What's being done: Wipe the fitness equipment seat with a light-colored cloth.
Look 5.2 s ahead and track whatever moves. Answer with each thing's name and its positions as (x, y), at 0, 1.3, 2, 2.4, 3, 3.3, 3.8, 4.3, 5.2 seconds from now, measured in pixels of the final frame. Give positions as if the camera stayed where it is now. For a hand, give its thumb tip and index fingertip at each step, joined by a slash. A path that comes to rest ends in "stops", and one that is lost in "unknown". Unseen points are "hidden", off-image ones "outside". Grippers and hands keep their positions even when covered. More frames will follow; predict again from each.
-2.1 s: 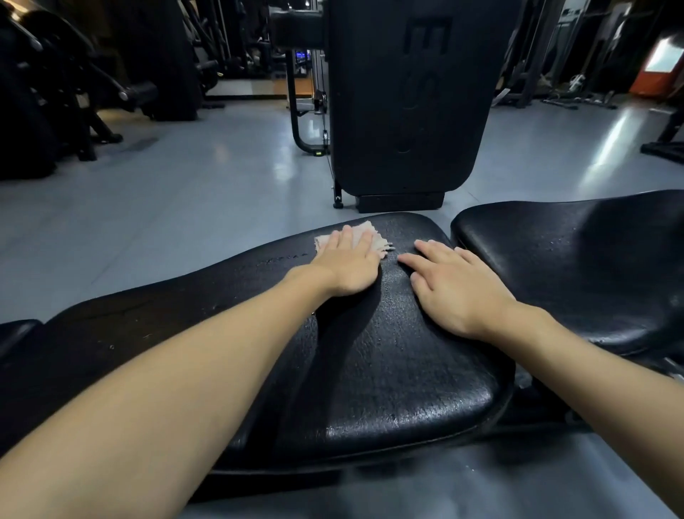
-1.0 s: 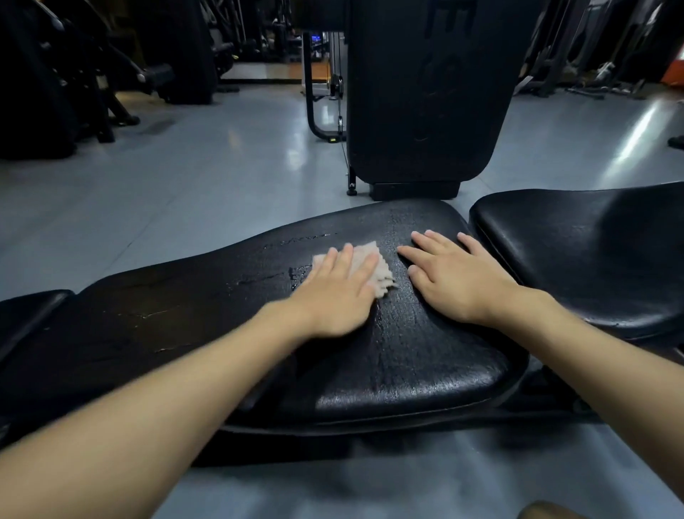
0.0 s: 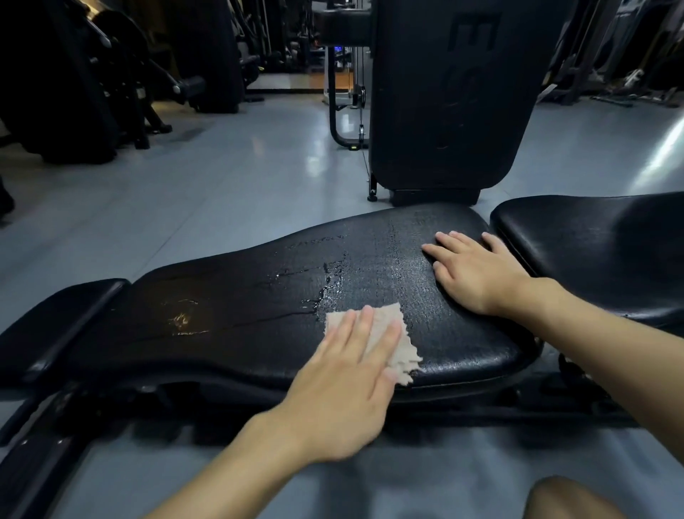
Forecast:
small beige cloth: (372, 345) (350, 255) (342, 347) (341, 298) (335, 229) (321, 270) (286, 347) (312, 248) (272, 342)
left hand: (390, 369)/(397, 314) (359, 260)/(361, 237) (361, 366)/(359, 311) (353, 306)/(350, 275) (341, 229)/(339, 219) (332, 280)/(335, 258) (303, 379)/(323, 322) (324, 251)/(328, 245) (274, 331)/(294, 309)
right hand: (438, 259)/(426, 241) (401, 263)/(387, 246) (376, 264)/(364, 247) (375, 266)/(365, 246) (366, 266)/(363, 248) (366, 271)/(366, 252) (334, 287)/(334, 270) (326, 294)/(332, 268) (316, 299)/(328, 289)

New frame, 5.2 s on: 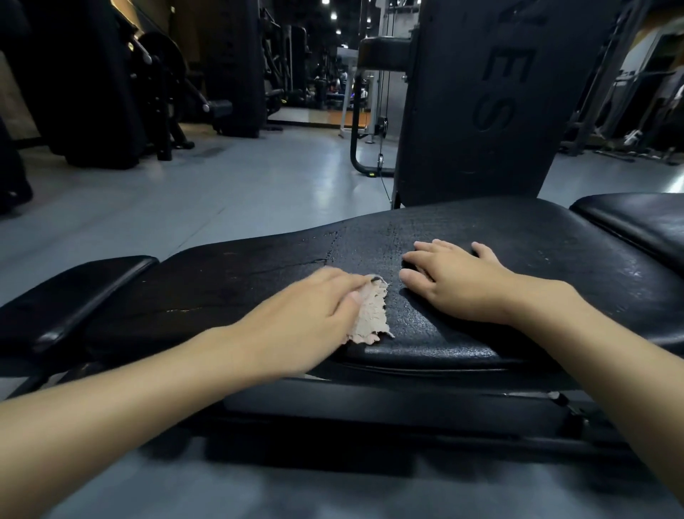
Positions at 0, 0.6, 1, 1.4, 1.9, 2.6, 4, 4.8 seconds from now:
small beige cloth: (353, 310) (357, 229) (350, 248) (326, 332) (329, 285) (315, 263) (305, 240) (267, 314)
left hand: (362, 293)/(377, 276) (362, 229)/(356, 212) (364, 246)/(360, 227) (337, 338)/(355, 287) (339, 284)/(353, 254) (327, 265)/(334, 242) (318, 237)/(312, 222) (280, 304)/(289, 271)
right hand: (398, 270)/(402, 267) (396, 273)/(395, 253) (395, 270)/(393, 250) (379, 272)/(371, 265) (362, 278)/(359, 262) (357, 281)/(358, 259) (328, 284)/(325, 265) (299, 285)/(306, 267)

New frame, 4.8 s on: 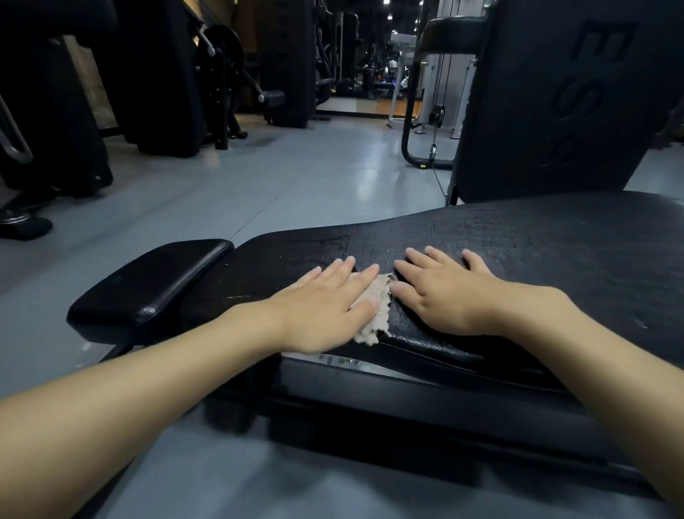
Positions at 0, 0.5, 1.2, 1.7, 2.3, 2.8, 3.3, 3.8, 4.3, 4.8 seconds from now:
small beige cloth: (355, 306) (352, 231) (326, 315) (329, 283) (328, 248) (287, 293) (308, 242) (293, 264) (267, 292) (288, 237)
left hand: (372, 297)/(376, 263) (366, 227)/(358, 214) (337, 311)/(343, 262) (346, 277)/(346, 251) (343, 246)/(342, 228) (298, 299)/(306, 264) (318, 241)/(317, 223) (304, 265)/(305, 241) (286, 303)/(290, 264) (304, 236)/(302, 221)
right hand: (392, 279)/(393, 260) (381, 288)/(389, 257) (375, 285)/(377, 273) (364, 292)/(371, 276) (359, 281)/(364, 262) (331, 267)/(335, 253) (333, 262)/(334, 251) (331, 262)/(332, 250) (319, 268)/(317, 251) (318, 262)/(318, 248)

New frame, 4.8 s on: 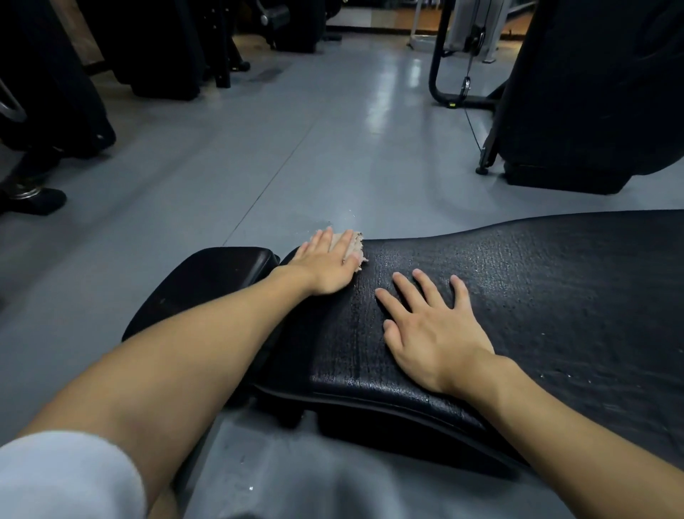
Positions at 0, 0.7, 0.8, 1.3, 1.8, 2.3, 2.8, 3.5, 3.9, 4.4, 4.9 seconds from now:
small beige cloth: (336, 251) (300, 360) (301, 362) (313, 264) (289, 308) (282, 328) (317, 263) (337, 260) (449, 246) (603, 225) outside
left hand: (355, 254)/(348, 230) (321, 381)/(317, 324) (322, 371)/(320, 318) (330, 264)/(326, 238) (306, 310)/(305, 277) (294, 330)/(297, 292) (316, 277)/(306, 240) (317, 302)/(291, 264) (421, 326)/(396, 270) (548, 334)/(523, 258) (551, 332)/(525, 257)
right hand: (390, 317)/(379, 282) (381, 316)/(375, 286) (366, 314)/(362, 283) (363, 314)/(359, 280) (364, 312)/(358, 279) (363, 314)/(357, 281) (358, 313)/(362, 290) (324, 253)/(321, 237) (439, 237)/(438, 225) (603, 214)/(593, 200) outside

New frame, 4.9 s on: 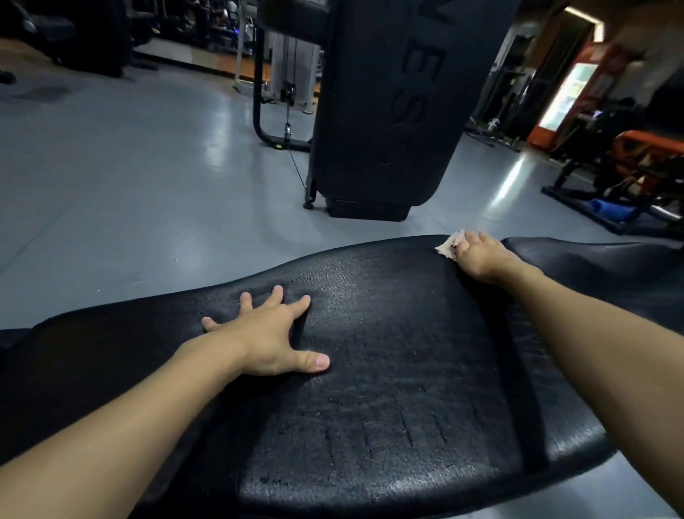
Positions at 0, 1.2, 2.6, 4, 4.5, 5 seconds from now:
small beige cloth: (462, 247) (244, 304) (170, 363) (531, 312) (438, 342) (326, 373)
left hand: (331, 362)/(310, 291) (91, 436)/(75, 372) (113, 461)/(104, 376) (360, 390)/(345, 327) (303, 410)/(288, 339) (294, 363)/(310, 337)
right hand: (460, 238)/(468, 234) (224, 312)/(233, 283) (146, 371)/(134, 341) (511, 315)/(511, 286) (417, 349)/(420, 312) (371, 342)/(364, 301)

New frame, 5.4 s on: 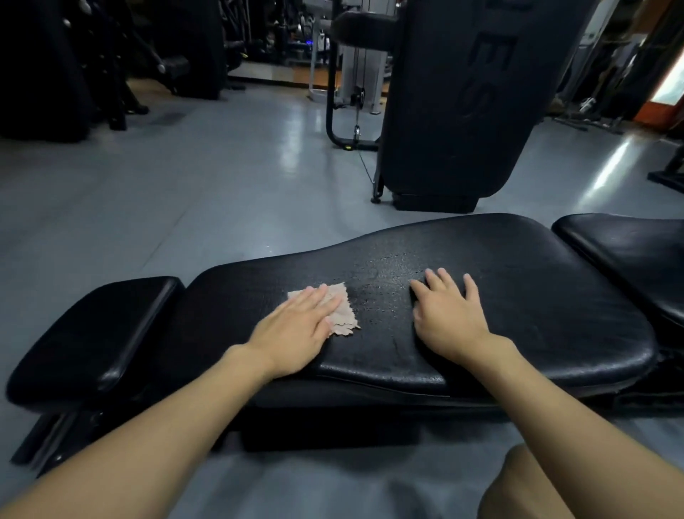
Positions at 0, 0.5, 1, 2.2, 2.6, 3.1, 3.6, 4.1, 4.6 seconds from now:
small beige cloth: (324, 310) (252, 322) (180, 344) (316, 350) (319, 351) (367, 354) (563, 344) (605, 362) (551, 373)
left hand: (329, 316)/(340, 290) (275, 320)/(286, 293) (204, 344)/(194, 314) (328, 360)/(334, 318) (266, 334)/(278, 320) (280, 330)/(306, 318) (442, 333)/(461, 317) (482, 356)/(499, 326) (467, 342)/(500, 326)
right hand: (417, 301)/(412, 277) (370, 308)/(367, 283) (312, 326)/(307, 301) (401, 317)/(394, 291) (311, 324)/(307, 304) (339, 361)/(350, 335) (549, 344)/(545, 321) (594, 360)/(635, 367) (529, 367)/(572, 396)

